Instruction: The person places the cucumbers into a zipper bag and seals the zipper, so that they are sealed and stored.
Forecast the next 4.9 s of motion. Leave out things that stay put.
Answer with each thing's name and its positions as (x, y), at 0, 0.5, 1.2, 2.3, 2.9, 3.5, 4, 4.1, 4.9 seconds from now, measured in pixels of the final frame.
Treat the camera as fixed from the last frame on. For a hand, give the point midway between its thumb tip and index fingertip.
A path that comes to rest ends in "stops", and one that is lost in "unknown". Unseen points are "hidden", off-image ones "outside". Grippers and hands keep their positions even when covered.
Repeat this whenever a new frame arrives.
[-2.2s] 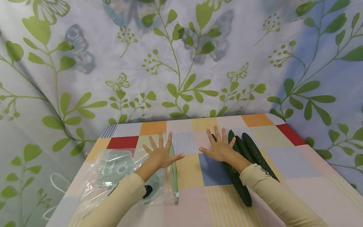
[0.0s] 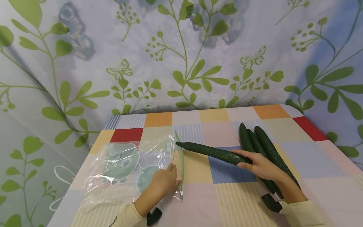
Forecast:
dark green cucumber: (214, 153) (205, 157) (205, 154) (175, 146) (161, 144) (158, 148) (161, 151) (161, 151) (159, 147)
left hand: (179, 174) (179, 173) (183, 173) (185, 177) (187, 178) (187, 178) (187, 178) (187, 178) (183, 178)
right hand: (237, 158) (226, 159) (227, 155) (201, 148) (186, 147) (184, 150) (194, 150) (195, 151) (190, 151)

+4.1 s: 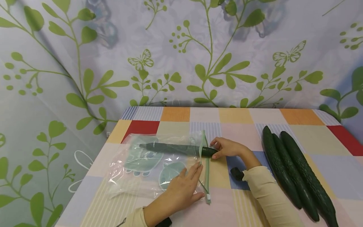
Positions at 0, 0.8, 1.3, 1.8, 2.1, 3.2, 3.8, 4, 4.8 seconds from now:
dark green cucumber: (179, 149) (178, 145) (174, 143) (170, 138) (169, 139) (173, 139) stops
dark green cucumber: (280, 168) (280, 168) (280, 168) (280, 168) (280, 168) (280, 168) (280, 168) (280, 168) (293, 163)
right hand: (214, 152) (210, 152) (206, 150) (204, 142) (205, 145) (224, 157) (262, 168) (277, 165) (288, 171)

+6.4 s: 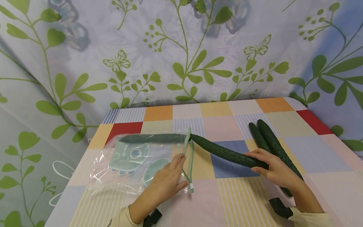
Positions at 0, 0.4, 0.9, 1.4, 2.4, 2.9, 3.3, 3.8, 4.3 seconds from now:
dark green cucumber: (228, 154) (225, 158) (214, 159) (192, 153) (161, 147) (162, 148) (164, 149) (166, 149) (162, 150)
right hand: (250, 162) (248, 165) (239, 163) (217, 154) (186, 149) (184, 149) (191, 148) (201, 148) (198, 152)

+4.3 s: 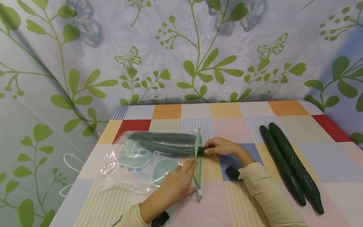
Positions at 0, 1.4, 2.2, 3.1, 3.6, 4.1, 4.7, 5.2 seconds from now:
dark green cucumber: (172, 150) (161, 147) stops
dark green cucumber: (282, 166) (282, 166) (282, 166) (282, 166) (282, 166) (282, 166) (288, 163) (287, 158)
right hand: (207, 153) (194, 149) (204, 147) (227, 155) (268, 150) (289, 161) (286, 171) (290, 165)

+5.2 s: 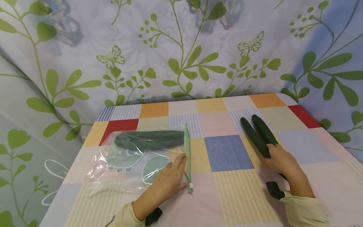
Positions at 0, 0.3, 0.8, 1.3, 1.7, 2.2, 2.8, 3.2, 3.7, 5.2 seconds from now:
dark green cucumber: (259, 143) (256, 136) (253, 129) (247, 131) (236, 136) (221, 148) (198, 153) (176, 151) (161, 150) (162, 155)
right hand: (269, 154) (269, 146) (269, 138) (264, 139) (256, 144) (245, 153) (220, 155) (200, 150) (185, 149) (198, 154)

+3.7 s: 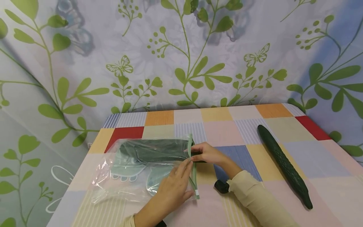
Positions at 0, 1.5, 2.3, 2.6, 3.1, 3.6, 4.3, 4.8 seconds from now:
dark green cucumber: (166, 158) (167, 163) (150, 166) stops
dark green cucumber: (285, 165) (285, 165) (285, 165) (285, 165) (285, 165) (285, 165) (285, 165) (307, 178)
left hand: (196, 178) (197, 183) (198, 188) stops
right hand: (190, 158) (203, 163) (188, 165) (190, 167) (206, 160) (237, 154) (287, 155) (293, 171)

